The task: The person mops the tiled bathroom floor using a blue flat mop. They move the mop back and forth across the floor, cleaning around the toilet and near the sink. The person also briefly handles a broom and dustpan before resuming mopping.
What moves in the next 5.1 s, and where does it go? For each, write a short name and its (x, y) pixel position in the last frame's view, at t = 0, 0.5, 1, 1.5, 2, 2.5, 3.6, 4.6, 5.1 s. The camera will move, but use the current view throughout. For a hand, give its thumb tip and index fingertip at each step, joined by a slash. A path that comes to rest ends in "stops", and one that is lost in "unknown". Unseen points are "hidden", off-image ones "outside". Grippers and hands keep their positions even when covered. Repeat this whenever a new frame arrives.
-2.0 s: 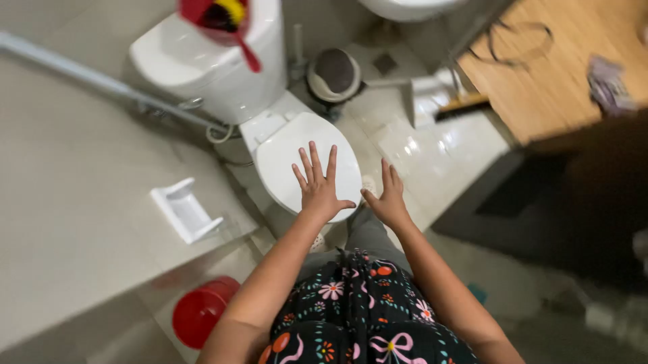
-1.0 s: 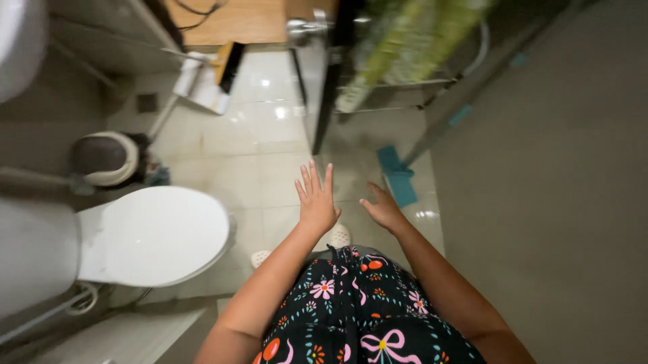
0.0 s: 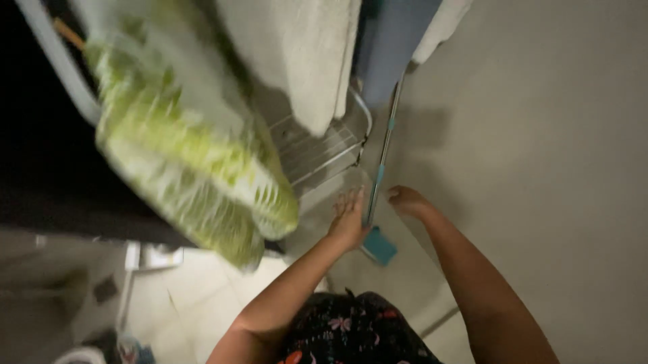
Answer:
blue flat mop: (381, 174) (381, 174) (380, 186) (396, 139) (429, 132) (395, 132) (361, 155) (371, 190) (282, 228)
left hand: (369, 227)/(359, 185) (368, 199)/(358, 167) (354, 216)/(345, 189) (383, 176)/(373, 150) (419, 145)/(392, 110) (414, 121)/(408, 128) (380, 148)/(373, 155) (384, 193)/(386, 185) (286, 216)/(287, 225)
right hand: (390, 199)/(391, 190) (383, 137)/(396, 130) (390, 117)/(397, 112) (392, 138)/(387, 138) (414, 141)/(416, 135) (375, 154)/(374, 137) (355, 176)/(354, 156) (360, 201)/(364, 184) (282, 238)/(279, 228)

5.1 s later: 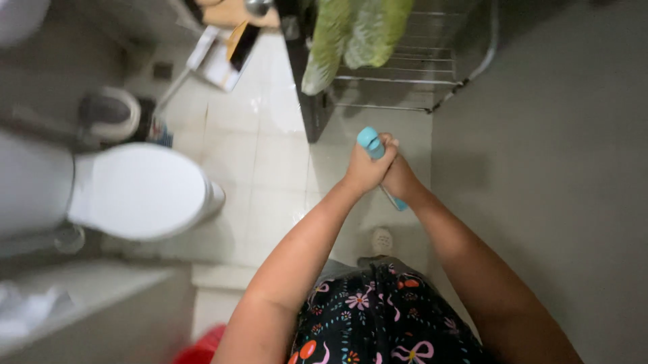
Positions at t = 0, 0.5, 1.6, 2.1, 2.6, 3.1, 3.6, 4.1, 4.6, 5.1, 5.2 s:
blue flat mop: (377, 152) (374, 131) (367, 185) (344, 209) (367, 195) (442, 210) (447, 204) (388, 224) (399, 252) (429, 250) (431, 243)
left hand: (396, 144)/(388, 152) (390, 111)/(386, 125) (353, 202)/(347, 212) (351, 282)/(358, 270) (372, 282)/(378, 283) (467, 298)/(473, 298) (508, 319)/(513, 322) (418, 317)/(422, 318) (416, 333)/(424, 337) (440, 333)/(450, 339) (434, 318)/(442, 318)
right hand: (367, 160)/(369, 150) (368, 155)/(372, 152) (339, 200)/(343, 202) (337, 231)/(348, 213) (357, 226)/(362, 218) (440, 240)/(431, 225) (445, 214)/(448, 222) (401, 229)/(399, 231) (426, 277)/(408, 262) (412, 250)/(406, 251) (410, 246)/(403, 243)

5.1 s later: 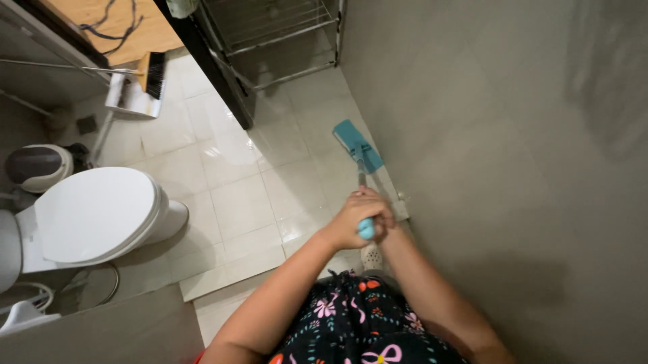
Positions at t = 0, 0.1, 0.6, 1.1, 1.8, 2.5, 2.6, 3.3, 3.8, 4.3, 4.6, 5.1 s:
blue flat mop: (361, 176) (362, 170) (359, 136) (356, 120) (334, 116) (284, 140) (269, 145) (219, 164) (227, 166) (265, 163) (300, 150) (347, 132)
left hand: (378, 225)/(385, 224) (373, 219)/(377, 215) (389, 187)/(383, 182) (378, 144)/(386, 137) (348, 149)/(355, 150) (288, 183)/(290, 187) (271, 188)/(274, 192) (212, 201)/(217, 205) (226, 206)/(233, 205) (276, 200)/(282, 198) (316, 185)/(320, 184) (362, 172)/(366, 168)
right hand: (363, 189)/(358, 192) (361, 187)/(354, 187) (351, 154)/(353, 161) (355, 136)/(350, 140) (336, 137)/(334, 144) (295, 162)/(292, 168) (282, 165)/(279, 171) (240, 178)/(238, 190) (242, 182)/(246, 189) (272, 178)/(276, 185) (304, 168)/(308, 174) (345, 154)/(345, 157)

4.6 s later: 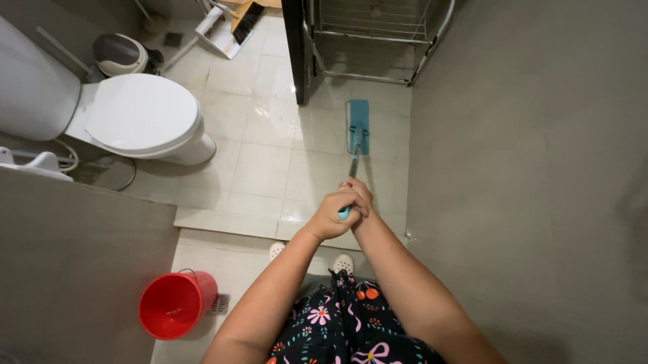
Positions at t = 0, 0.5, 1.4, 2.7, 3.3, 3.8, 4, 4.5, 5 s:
blue flat mop: (354, 164) (406, 169) (397, 183) (268, 177) (289, 205) (361, 214) (389, 216) (425, 221) (422, 223)
left hand: (357, 210)/(361, 211) (404, 219)/(409, 217) (392, 212)/(393, 219) (246, 223)/(245, 228) (271, 249)/(268, 260) (342, 252)/(337, 264) (371, 251)/(365, 262) (417, 287)/(433, 262) (437, 272)/(431, 275)
right hand: (347, 176)/(348, 184) (391, 184)/(389, 187) (384, 202)/(381, 204) (255, 205)/(266, 196) (278, 227)/(280, 225) (344, 234)/(343, 233) (371, 233)/(371, 233) (408, 225)/(406, 226) (412, 228)/(409, 232)

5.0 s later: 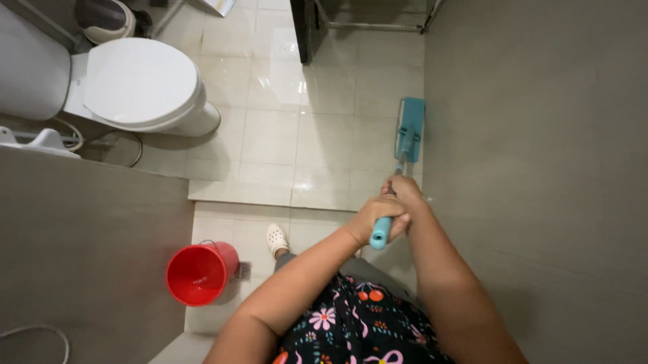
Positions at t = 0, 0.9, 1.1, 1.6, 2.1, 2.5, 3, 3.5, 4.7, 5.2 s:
blue flat mop: (399, 170) (221, 117) (191, 112) (202, 119) (301, 141) (381, 178) (393, 186) (351, 188) (167, 113) (260, 135)
left hand: (406, 219)/(400, 222) (159, 141)/(159, 149) (131, 140)/(127, 146) (152, 153)/(150, 158) (261, 174)/(254, 177) (357, 220)/(345, 221) (381, 225)/(375, 231) (303, 228)/(290, 234) (95, 145)/(85, 153) (182, 156)/(179, 165)
right hand: (392, 178)/(388, 182) (230, 135)/(229, 134) (202, 131)/(200, 130) (214, 133)/(211, 133) (298, 150)/(296, 150) (366, 181)/(363, 181) (382, 187)/(381, 188) (345, 193)/(344, 194) (187, 129)/(186, 129) (258, 146)/(260, 144)

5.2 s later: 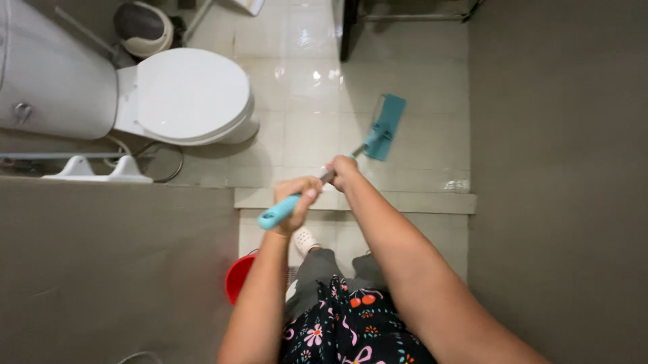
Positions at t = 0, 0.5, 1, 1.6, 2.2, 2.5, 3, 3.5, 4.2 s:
blue flat mop: (356, 153) (446, 156) (435, 143) (307, 109) (283, 121) (326, 130) (459, 148) (473, 164) (341, 178)
left hand: (314, 190)/(309, 200) (434, 197)/(432, 197) (411, 163)/(410, 173) (245, 132)/(250, 150) (263, 160)/(261, 170) (310, 172)/(303, 183) (456, 183)/(446, 186) (492, 204)/(478, 209) (319, 241)/(315, 245)
right hand: (333, 160)/(334, 157) (418, 165)/(416, 164) (406, 154)/(403, 153) (295, 134)/(301, 134) (277, 142)/(276, 141) (312, 148)/(310, 147) (419, 159)/(420, 157) (442, 170)/(442, 172) (320, 189)/(317, 190)

